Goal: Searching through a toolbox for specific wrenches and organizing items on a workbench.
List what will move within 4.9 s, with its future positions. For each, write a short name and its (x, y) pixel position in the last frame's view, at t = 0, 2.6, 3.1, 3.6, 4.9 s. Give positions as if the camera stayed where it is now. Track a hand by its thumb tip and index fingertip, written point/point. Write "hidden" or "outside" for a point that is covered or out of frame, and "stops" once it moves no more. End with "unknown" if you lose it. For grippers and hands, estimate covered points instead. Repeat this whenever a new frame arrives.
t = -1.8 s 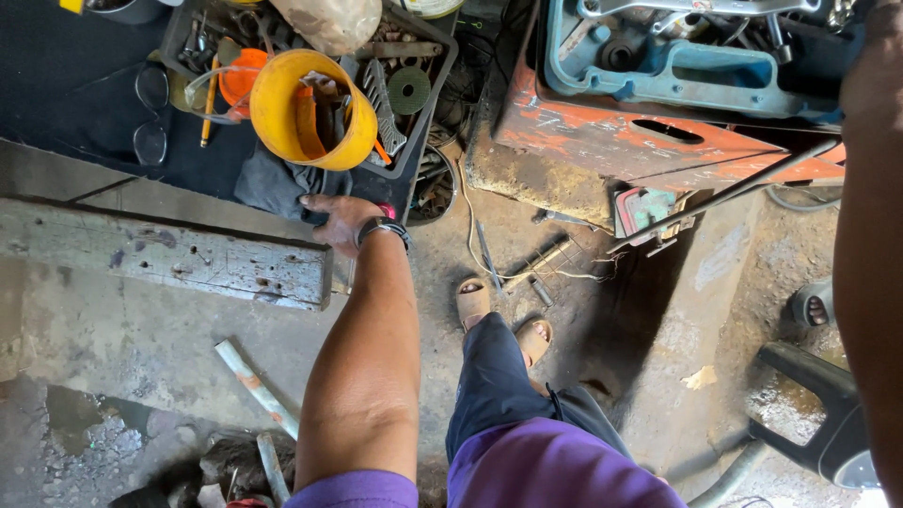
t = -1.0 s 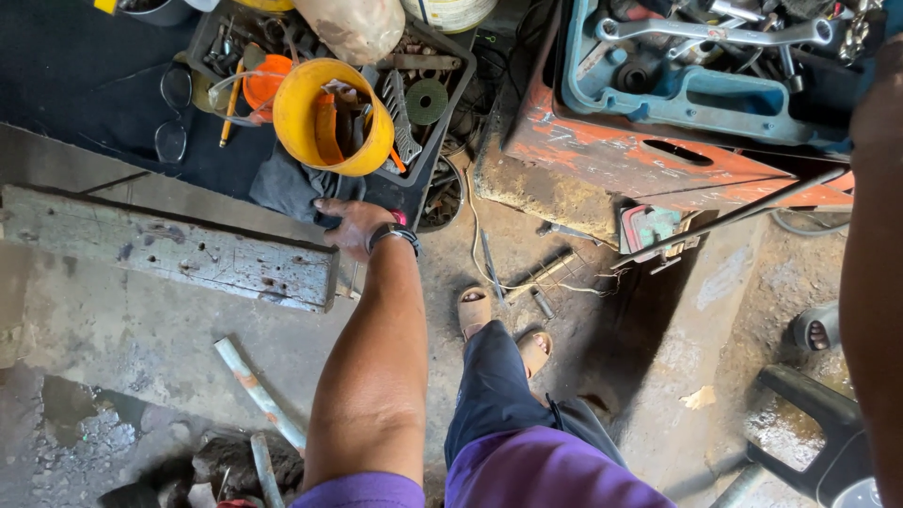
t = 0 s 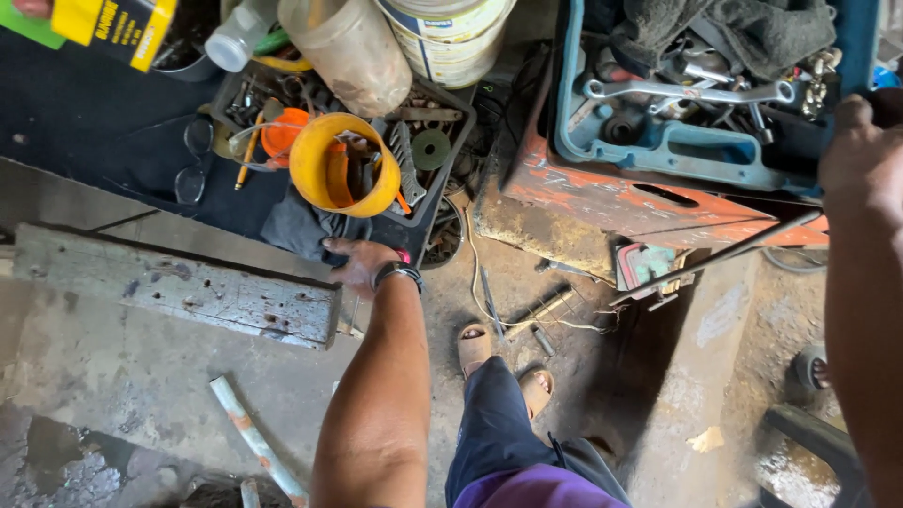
left hand: (326, 245)/(343, 266) (339, 232)/(362, 249) (334, 235)/(353, 250) (332, 236)/(342, 261) (331, 240)/(347, 259)

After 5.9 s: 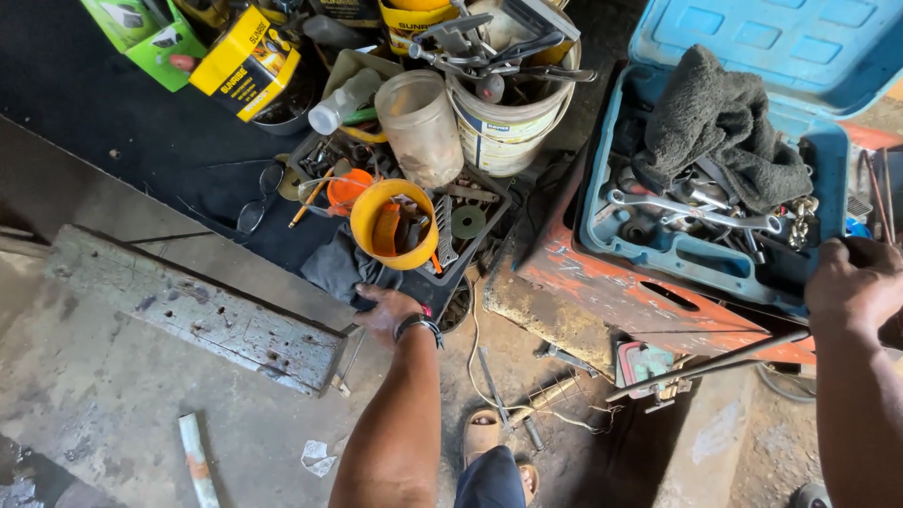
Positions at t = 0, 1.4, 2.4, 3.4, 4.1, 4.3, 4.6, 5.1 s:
right hand: (836, 244)/(847, 240) (817, 237)/(826, 237) (822, 238)/(832, 237) stops

